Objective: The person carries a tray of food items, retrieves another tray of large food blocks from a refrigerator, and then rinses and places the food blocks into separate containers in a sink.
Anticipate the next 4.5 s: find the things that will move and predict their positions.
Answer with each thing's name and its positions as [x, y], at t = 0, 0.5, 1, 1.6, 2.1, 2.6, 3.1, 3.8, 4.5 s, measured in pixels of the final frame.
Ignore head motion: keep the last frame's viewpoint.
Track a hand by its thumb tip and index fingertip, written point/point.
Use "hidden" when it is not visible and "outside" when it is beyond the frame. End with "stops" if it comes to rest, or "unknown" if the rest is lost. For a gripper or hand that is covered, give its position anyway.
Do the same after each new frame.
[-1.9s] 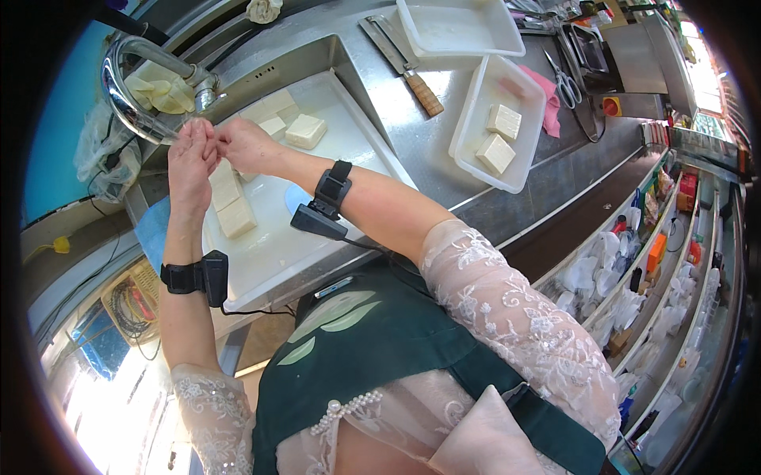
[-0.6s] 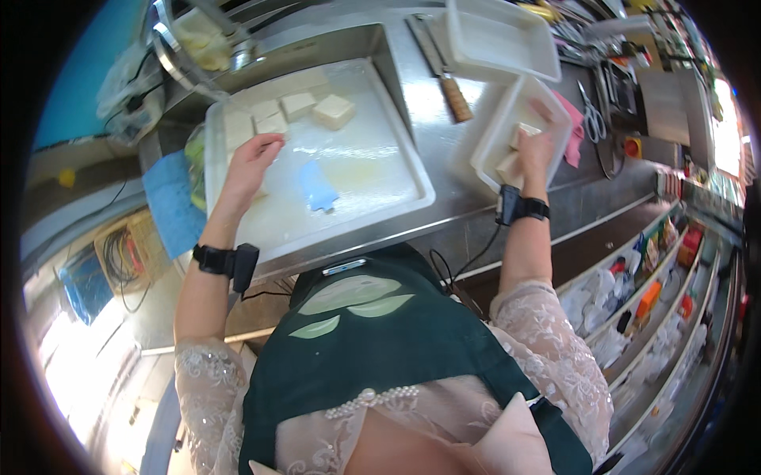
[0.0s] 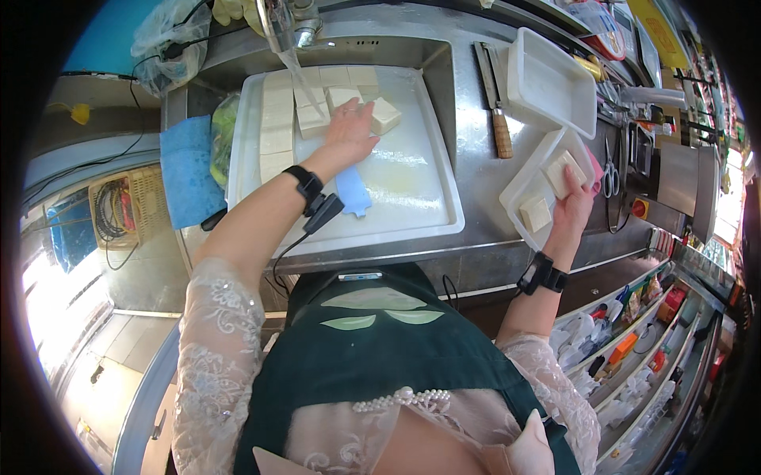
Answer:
white tofu block: [562, 173] [410, 95] [300, 113] [354, 102] [374, 95] [363, 96] hidden hidden hidden
white tofu block: [383, 115] [376, 139] [368, 165] [359, 162] [359, 162] [358, 162] [351, 158] [332, 98] [314, 102]
left hand: [375, 136]/[369, 104] [395, 132]/[391, 115] [372, 182]/[374, 154] [361, 187]/[366, 160] [362, 188]/[366, 162] [363, 187]/[367, 162] [358, 172]/[358, 150] [306, 90]/[314, 82] [286, 100]/[303, 97]
right hand: [565, 165]/[570, 161] [414, 85]/[411, 81] [300, 98]/[302, 96] [355, 96]/[356, 90] [369, 102]/[385, 92] [353, 110]/[375, 96] [328, 97]/[329, 94] [326, 105]/[328, 94] [303, 124]/[308, 100]

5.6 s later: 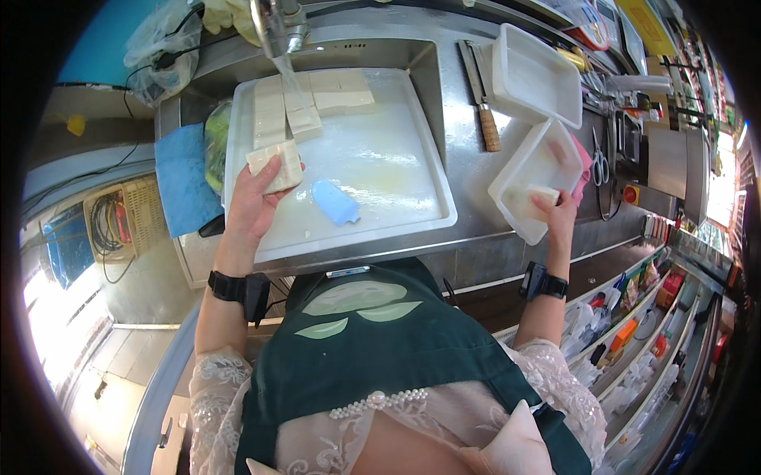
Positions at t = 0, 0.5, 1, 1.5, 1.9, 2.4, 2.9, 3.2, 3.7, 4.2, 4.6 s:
white tofu block: [541, 202] [289, 101] [331, 112] [365, 122] [365, 117] [366, 117] [360, 118] [355, 116] [350, 136] [348, 136] [336, 121]
white tofu block: [275, 166] [262, 184] [267, 187] [270, 190] [275, 192] [288, 179] [306, 98] [289, 122] [261, 155] [258, 165] [260, 166]
left hand: [274, 156]/[284, 148] [255, 175]/[268, 162] [262, 179]/[274, 165] [267, 182]/[277, 171] [271, 183]/[281, 172] [289, 171]/[293, 158] [312, 90]/[309, 83] [293, 110]/[291, 100] [259, 148]/[265, 134] [255, 158]/[261, 145] [257, 160]/[260, 147]
right hand: [530, 195]/[540, 189] [293, 87]/[289, 88] [327, 101]/[328, 95] [362, 112]/[375, 113] [357, 119]/[386, 104] [367, 109]/[385, 96] [356, 116]/[384, 117] [350, 122]/[376, 108] [355, 129]/[372, 128] [359, 130]/[362, 132] [344, 117]/[352, 119]

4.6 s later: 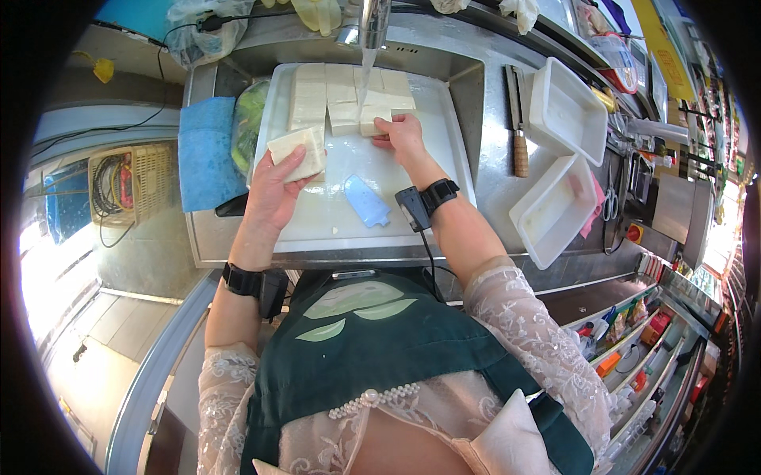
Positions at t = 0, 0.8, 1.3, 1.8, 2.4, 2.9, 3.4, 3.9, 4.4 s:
white tofu block: [297, 154] [302, 162] [366, 104] [339, 109] [283, 166] [286, 169] [288, 167] [297, 172] [305, 175]
left hand: [297, 147]/[299, 134] [305, 154]/[306, 142] [372, 98]/[368, 89] [346, 101]/[344, 92] [286, 160]/[285, 146] [289, 163]/[290, 148] [291, 162]/[291, 146] [300, 167]/[302, 151] [311, 172]/[313, 154]
right hand: [381, 118]/[388, 121] [338, 130]/[343, 111] [373, 80]/[367, 73] [364, 51]/[368, 49] [340, 137]/[342, 103] [337, 147]/[340, 111] [339, 131]/[332, 108] [367, 138]/[384, 109] [386, 139]/[396, 115]

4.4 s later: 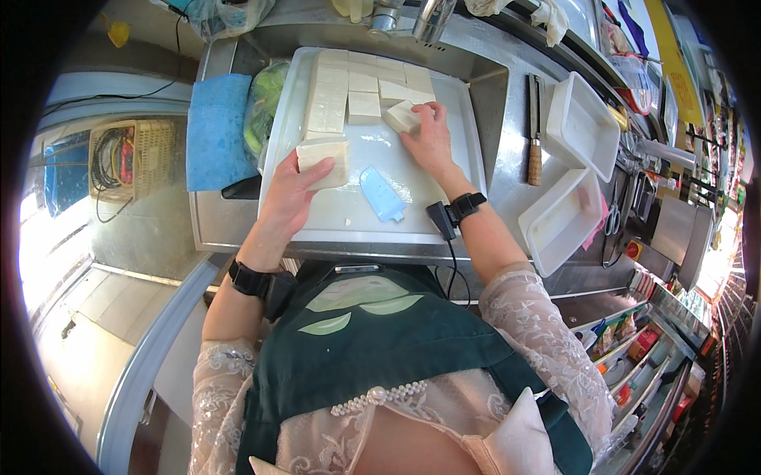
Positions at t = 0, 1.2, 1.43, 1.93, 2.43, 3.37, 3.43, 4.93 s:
white tofu block: [402, 118] [412, 118] [412, 118] [412, 118] [412, 118] [404, 115] [408, 117] [387, 111]
white tofu block: [323, 163] [311, 168] [307, 170] [310, 171] [311, 170] [305, 170] [306, 170] [331, 174]
left hand: [331, 160]/[332, 142] [318, 165]/[318, 147] [312, 168]/[313, 149] [316, 167]/[316, 148] [315, 166]/[317, 147] [314, 167]/[316, 148] [311, 168]/[314, 150] [341, 171]/[340, 150]
right hand: [404, 134]/[416, 110] [354, 115]/[373, 98] [365, 121]/[378, 100] [354, 113]/[374, 94] [349, 110]/[372, 93] [390, 122]/[402, 101] [404, 118]/[423, 100] [374, 132]/[384, 91]

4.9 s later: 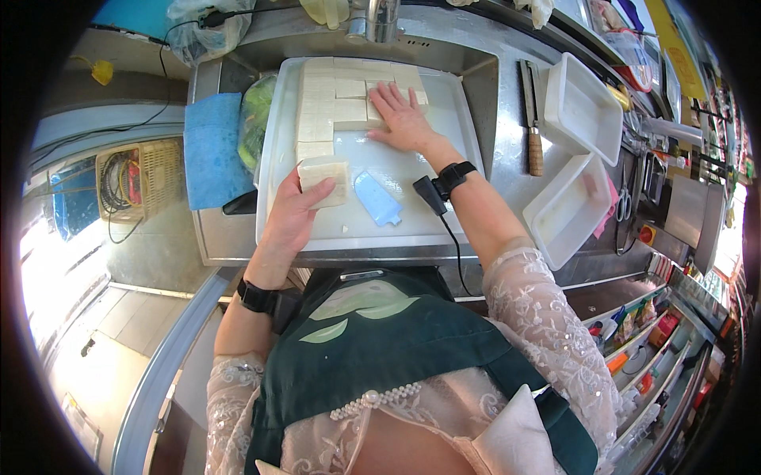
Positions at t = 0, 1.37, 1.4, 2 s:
white tofu block: [322, 183] [420, 121] [418, 120] [413, 118]
left hand: [331, 180]/[331, 158] [362, 167]/[364, 151] [359, 168]/[362, 154] [349, 174]/[357, 165]
right hand: [369, 136]/[375, 93] [426, 116]/[421, 118] [425, 114]/[420, 117] [412, 119]/[426, 123]

